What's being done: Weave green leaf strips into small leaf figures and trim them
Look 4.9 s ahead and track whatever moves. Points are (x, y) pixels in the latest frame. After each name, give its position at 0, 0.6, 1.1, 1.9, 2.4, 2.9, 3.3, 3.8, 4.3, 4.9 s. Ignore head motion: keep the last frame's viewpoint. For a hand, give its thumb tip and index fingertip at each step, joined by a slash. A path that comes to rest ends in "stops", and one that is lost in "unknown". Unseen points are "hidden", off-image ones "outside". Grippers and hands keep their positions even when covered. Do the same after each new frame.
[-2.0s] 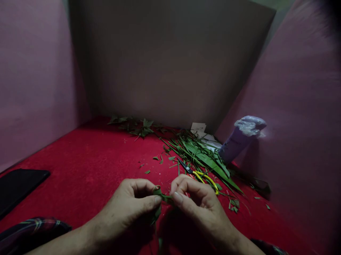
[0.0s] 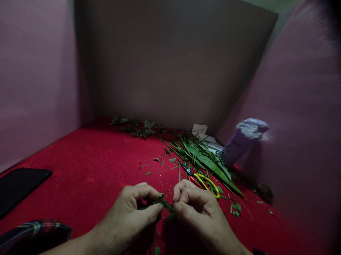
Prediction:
woven green leaf figure: (161, 203) (161, 202) (160, 202) (161, 203) (161, 206) (160, 215) (168, 213) (169, 217) (166, 217) (167, 217)
left hand: (169, 204)/(161, 211) (170, 202)/(161, 209) (170, 203)/(160, 208) (171, 207)/(163, 211) (170, 211)/(165, 221) (171, 218)/(175, 230) (171, 215)/(171, 235) (175, 220)/(170, 224) (174, 218)/(169, 222) (172, 220)/(166, 224)
right hand: (176, 203)/(188, 218) (177, 205)/(187, 222) (178, 210)/(188, 228) (179, 212)/(186, 227) (170, 208)/(178, 223) (168, 207)/(168, 210) (166, 193)/(170, 202) (183, 173)/(179, 187) (172, 195)/(169, 192) (172, 201)/(174, 209)

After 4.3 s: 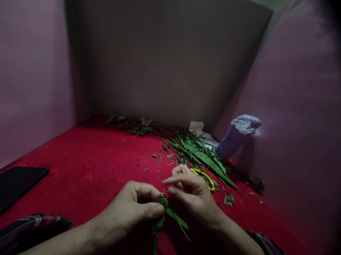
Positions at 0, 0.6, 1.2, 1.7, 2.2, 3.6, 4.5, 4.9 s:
woven green leaf figure: (163, 208) (163, 208) (162, 203) (162, 201) (158, 197) (161, 201) stops
left hand: (170, 209)/(165, 213) (169, 210)/(163, 214) (166, 205)/(163, 210) (166, 199)/(168, 199) (164, 195)/(160, 194) (169, 203)/(167, 203) (168, 197)/(163, 200) (169, 198)/(164, 199)
right hand: (168, 188)/(165, 185) (169, 194)/(170, 201) (167, 193)/(170, 199) (166, 195)/(168, 201) (174, 195)/(165, 191) (167, 195)/(167, 197) (169, 194)/(171, 196) (164, 201)/(164, 201)

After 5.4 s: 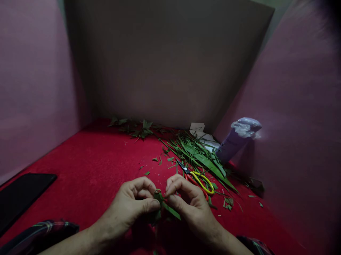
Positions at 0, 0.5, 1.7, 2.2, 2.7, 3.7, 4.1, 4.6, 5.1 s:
woven green leaf figure: (160, 202) (161, 201) (162, 199) (161, 201) (162, 201) (163, 207) (164, 209) (163, 207) (165, 213)
left hand: (164, 202)/(156, 196) (163, 203)/(160, 202) (163, 198)/(159, 198) (163, 200)/(159, 199) (163, 199)/(159, 199) (164, 212)/(163, 208) (164, 216)/(167, 212) (166, 214)/(166, 211) (167, 215)/(168, 220)
right hand: (167, 195)/(169, 199) (169, 196)/(170, 201) (168, 202)/(166, 203) (167, 206)/(167, 208) (170, 200)/(170, 204) (169, 198)/(165, 205) (169, 195)/(167, 203) (172, 188)/(172, 185) (165, 196)/(166, 201)

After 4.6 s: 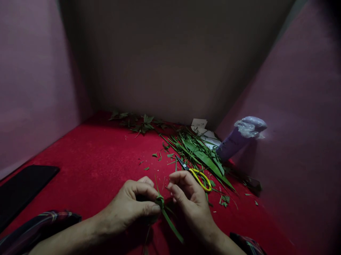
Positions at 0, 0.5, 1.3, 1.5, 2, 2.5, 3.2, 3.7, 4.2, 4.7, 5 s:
woven green leaf figure: (161, 204) (162, 209) (160, 210) (160, 211) (160, 212) (160, 212) (160, 211) (158, 208) stops
left hand: (163, 211)/(163, 208) (164, 211)/(165, 216) (162, 215)/(165, 211) (162, 217)/(163, 213) (161, 219)/(162, 214) (162, 219)/(163, 213) (160, 217)/(161, 212) (160, 213)/(160, 204) (160, 211)/(160, 206) (162, 208)/(159, 207) (159, 203)/(162, 206)
right hand: (170, 186)/(170, 183) (163, 194)/(164, 198) (167, 196)/(163, 200) (167, 197)/(162, 201) (167, 197)/(161, 201) (165, 200)/(161, 206) (165, 202)/(159, 203) (166, 200)/(160, 201) (166, 200)/(162, 204) (168, 199)/(164, 195) (166, 199)/(160, 201)

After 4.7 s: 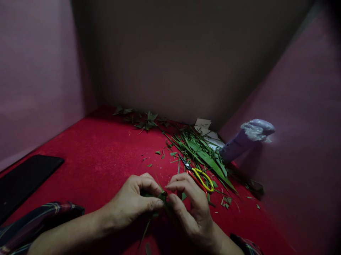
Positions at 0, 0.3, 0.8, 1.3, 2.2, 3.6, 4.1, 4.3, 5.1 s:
woven green leaf figure: (163, 200) (163, 202) (163, 195) (160, 192) (158, 203) (161, 191) (162, 192) (162, 192) (154, 202)
left hand: (166, 204)/(163, 203) (163, 200)/(166, 202) (158, 191)/(164, 196) (155, 190)/(162, 195) (145, 220)/(163, 207) (163, 193)/(165, 196) (165, 194)/(167, 203) (167, 192)/(167, 200) (162, 181)/(163, 195)
right hand: (173, 197)/(169, 192) (171, 196)/(164, 198) (173, 209)/(164, 215) (169, 195)/(163, 208) (165, 209)/(167, 211) (165, 192)/(165, 197) (163, 189)/(166, 198) (163, 189)/(167, 197) (166, 187)/(168, 196)

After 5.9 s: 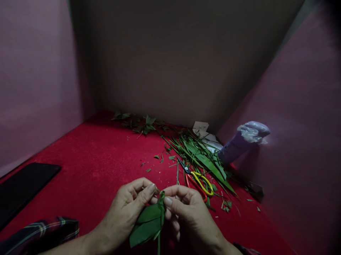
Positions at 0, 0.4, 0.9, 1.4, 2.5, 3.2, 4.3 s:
woven green leaf figure: (152, 216) (153, 214) (159, 216) (159, 210) (156, 208) (152, 211) (152, 211)
left hand: (160, 187)/(157, 201) (152, 180)/(153, 181) (158, 209)/(175, 193) (164, 203)/(164, 205) (162, 200)/(158, 201) (163, 198)/(158, 197) (160, 197)/(154, 195)
right hand: (165, 196)/(162, 198) (163, 196)/(165, 200) (162, 200)/(164, 205) (164, 198)/(164, 200) (161, 197)/(165, 204) (159, 202)/(162, 210) (166, 201)/(167, 209)

